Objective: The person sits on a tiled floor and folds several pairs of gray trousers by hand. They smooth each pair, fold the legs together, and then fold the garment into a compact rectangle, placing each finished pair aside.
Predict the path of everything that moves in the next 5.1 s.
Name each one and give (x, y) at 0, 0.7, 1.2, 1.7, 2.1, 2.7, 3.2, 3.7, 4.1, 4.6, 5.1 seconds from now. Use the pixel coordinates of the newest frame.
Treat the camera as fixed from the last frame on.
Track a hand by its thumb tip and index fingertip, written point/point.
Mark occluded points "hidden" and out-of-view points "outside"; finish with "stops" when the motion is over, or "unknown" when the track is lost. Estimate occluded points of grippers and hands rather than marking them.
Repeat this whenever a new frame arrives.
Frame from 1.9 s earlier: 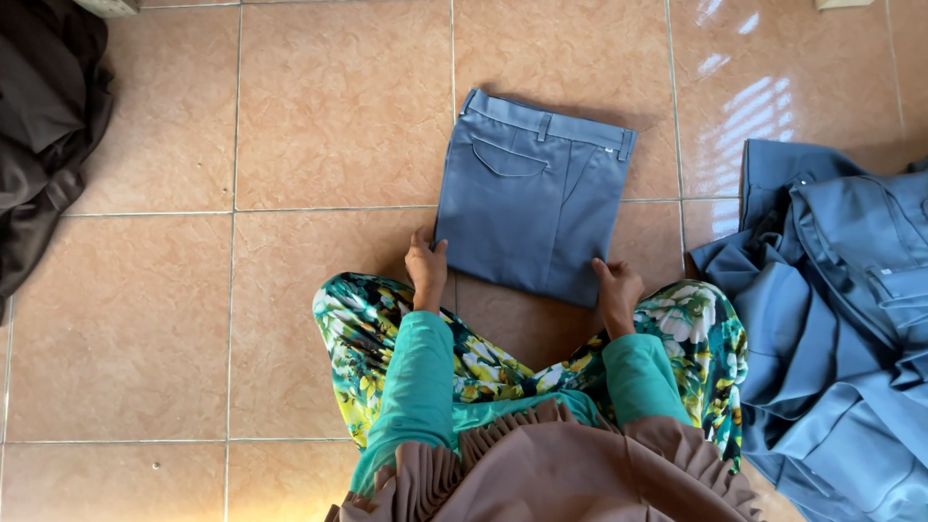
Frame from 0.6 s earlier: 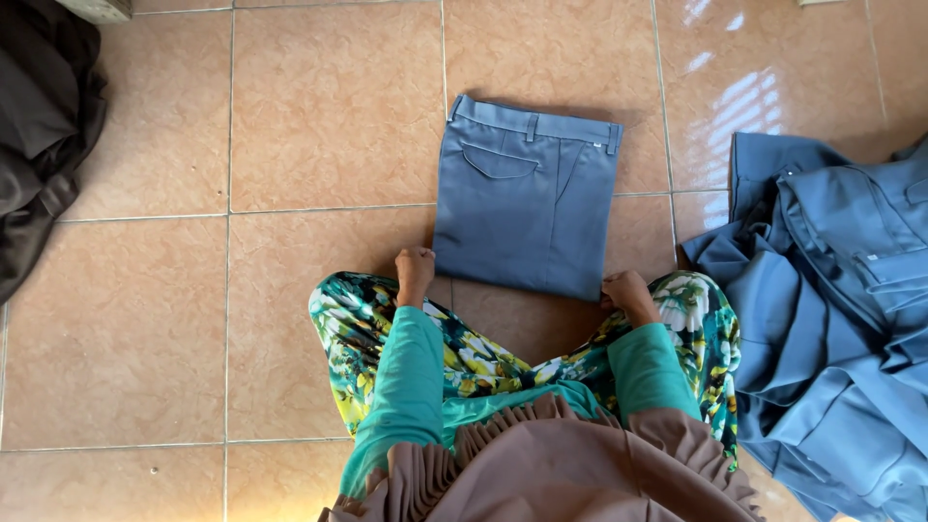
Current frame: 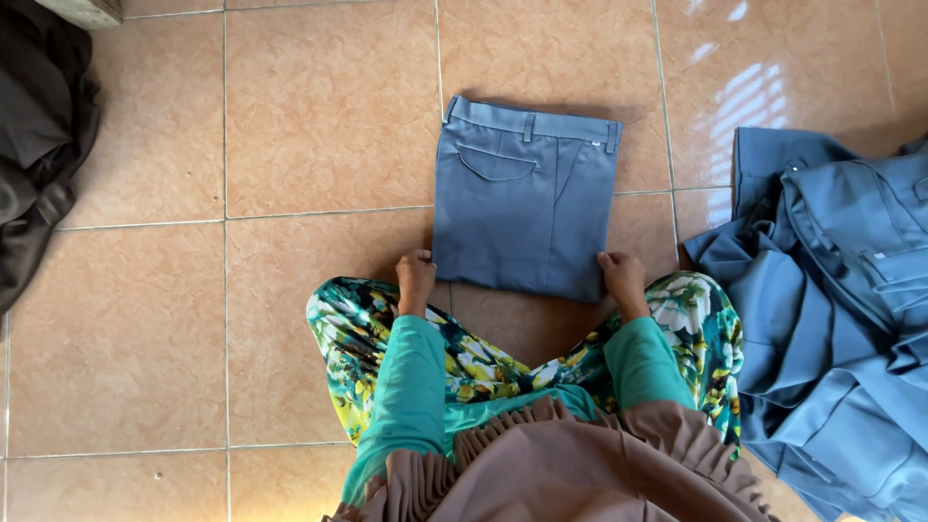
gray trousers: (525, 200) (521, 203) (521, 203) (521, 203) (521, 203) (521, 203) (534, 207) (435, 184) (241, 262) (229, 351) (224, 363)
left hand: (433, 264)/(428, 255) (535, 249)/(528, 221) (522, 215)/(507, 184) (507, 173)/(492, 144) (477, 153)/(467, 126) (469, 210)/(448, 186) (479, 222)/(460, 226) (373, 169)/(362, 167) (189, 257)/(167, 267) (182, 369)/(171, 378) (170, 357)/(120, 353)
right hand: (599, 249)/(603, 256) (540, 234)/(547, 208) (530, 205)/(549, 177) (547, 167)/(563, 141) (562, 151)/(575, 124) (567, 205)/(582, 180) (580, 206)/(600, 203) (483, 164)/(497, 158) (305, 247)/(326, 208) (303, 377)/(289, 354) (298, 310)/(292, 295)

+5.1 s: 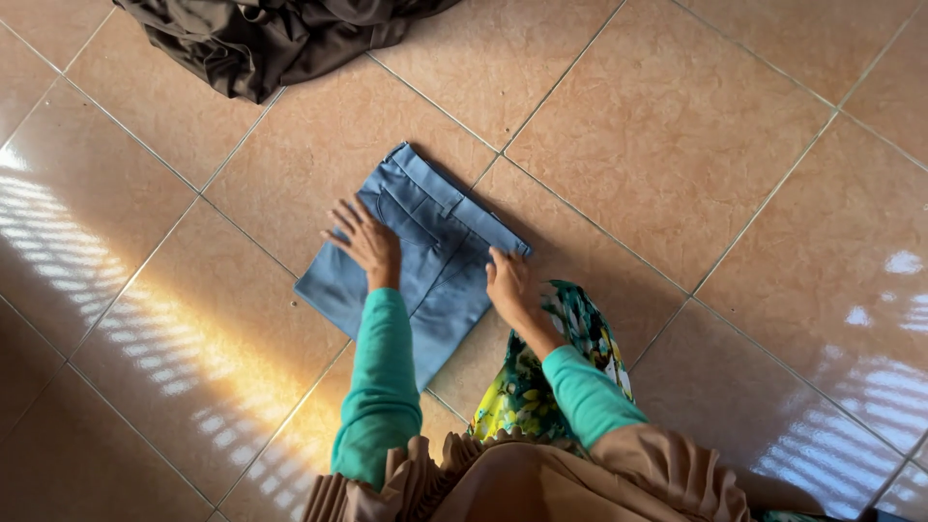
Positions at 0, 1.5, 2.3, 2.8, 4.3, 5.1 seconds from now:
gray trousers: outside outside outside outside (905, 508) (857, 413)
left hand: (379, 226)/(353, 196) (681, 266)/(669, 233) outside outside (777, 318)/(755, 313) (692, 303)/(674, 315)
right hand: (487, 266)/(490, 249) (704, 298)/(742, 281) outside outside (830, 431)/(854, 401) (744, 381)/(760, 349)

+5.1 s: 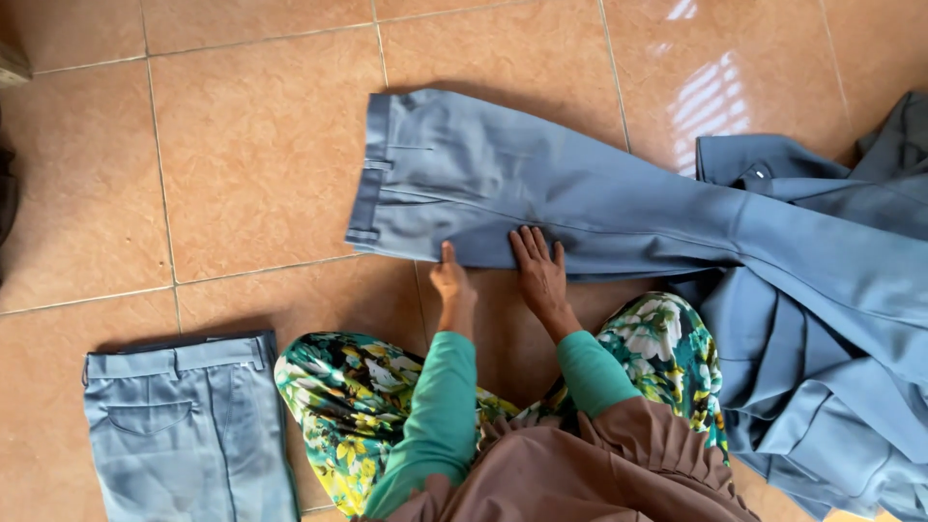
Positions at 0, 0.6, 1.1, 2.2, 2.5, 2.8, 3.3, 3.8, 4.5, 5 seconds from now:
gray trousers: (624, 203) (589, 220) (513, 231) (412, 236) stops
left hand: (447, 243)/(455, 258) (500, 239)/(501, 211) (375, 257)/(375, 234) (330, 293)/(299, 277) (409, 264)/(402, 230) (449, 280)/(448, 267) (427, 305)/(428, 288) (421, 292)/(419, 293) (430, 308)/(427, 309) (481, 256)/(482, 240)
right hand: (526, 263)/(511, 234) (523, 278)/(503, 250) (446, 299)/(429, 268) (511, 305)/(488, 270) (572, 242)/(573, 223) (594, 229)/(613, 220) (590, 234)/(611, 227) (601, 228)/(615, 228) (610, 233)/(624, 233) (546, 228)/(555, 206)

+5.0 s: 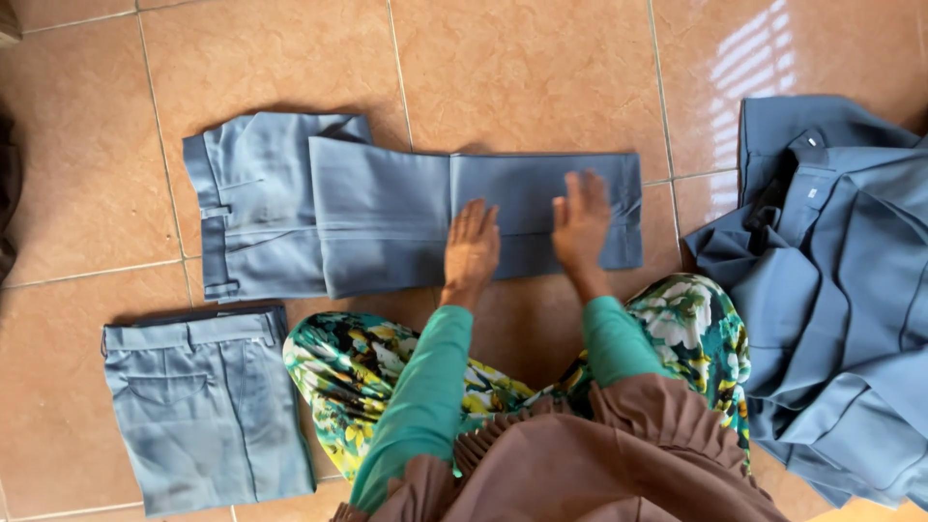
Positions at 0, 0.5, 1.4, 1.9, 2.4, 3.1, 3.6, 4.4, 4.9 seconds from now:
gray trousers: (416, 215) (416, 215) (416, 215) (416, 215) (416, 215) (428, 203) (462, 220) (450, 212) (443, 208)
left hand: (491, 229)/(492, 212) (456, 178)/(440, 148) (518, 233)/(507, 204) (513, 208)/(503, 178) (512, 193)/(496, 162) (484, 227)/(464, 204) (530, 227)/(514, 212) (589, 200)/(593, 196) (461, 200)/(463, 203)
right hand: (561, 199)/(572, 175) (582, 186)/(602, 159) (533, 225)/(540, 198) (529, 205)/(537, 177) (572, 187)/(585, 156) (614, 214)/(639, 205) (697, 205)/(689, 193) (586, 182)/(590, 174) (459, 227)/(473, 198)

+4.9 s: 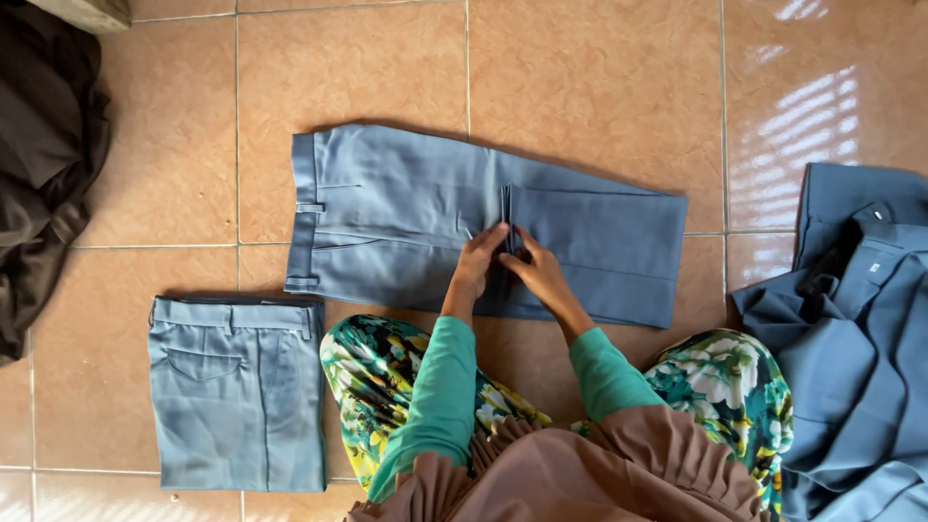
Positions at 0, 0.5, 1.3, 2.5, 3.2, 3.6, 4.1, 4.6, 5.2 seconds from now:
gray trousers: (486, 232) (478, 232) (478, 232) (478, 232) (487, 228) (507, 232) (640, 259) (570, 246) (558, 244)
left hand: (503, 226)/(503, 228) (506, 239)/(491, 210) (568, 227)/(568, 196) (542, 273)/(537, 243) (514, 286)/(498, 255) (536, 294)/(516, 264) (672, 292)/(665, 276) (505, 215)/(534, 222) (493, 246)/(489, 235)
right hand: (500, 254)/(516, 227) (576, 238)/(572, 222) (582, 217)/(598, 191) (596, 270)/(614, 242) (659, 266)/(697, 253) (696, 266)/(706, 251) (793, 271)/(800, 243) (549, 261)/(559, 240) (527, 275)/(519, 257)

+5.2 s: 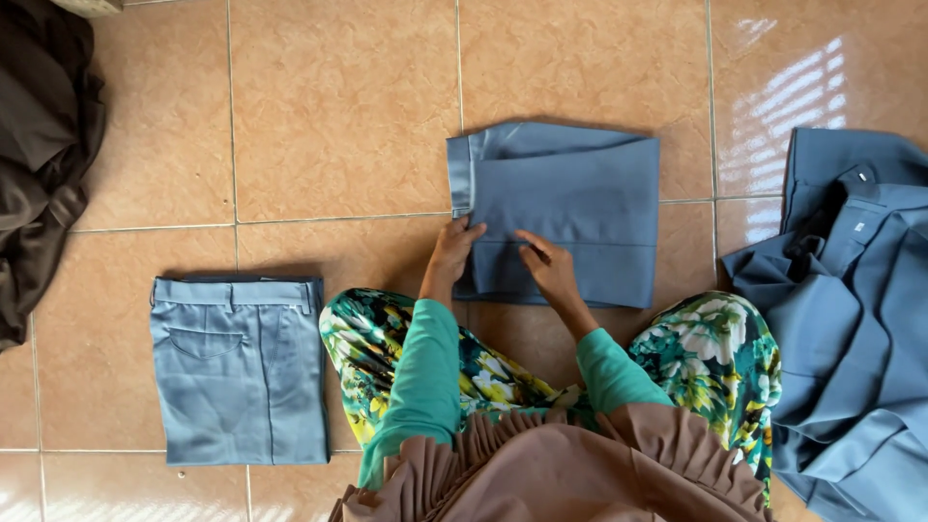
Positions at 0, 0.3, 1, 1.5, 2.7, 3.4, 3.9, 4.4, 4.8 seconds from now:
gray trousers: (554, 218) (550, 217) (552, 215) (552, 215) (552, 215) (552, 212) (490, 248) (534, 216) (546, 212)
left hand: (490, 223)/(486, 212) (468, 230)/(449, 214) (494, 218)/(475, 192) (510, 187)/(495, 159) (514, 243)/(495, 217) (495, 252)/(458, 246) (482, 275)/(451, 263) (573, 285)/(559, 323) (508, 251)/(500, 258)
right hand: (523, 247)/(515, 230) (548, 239)/(539, 225) (614, 216)/(636, 194) (610, 185)/(628, 161) (582, 244)/(600, 217) (553, 321)/(581, 258) (559, 296)/(554, 282) (575, 257)/(586, 265) (605, 244)/(609, 249)

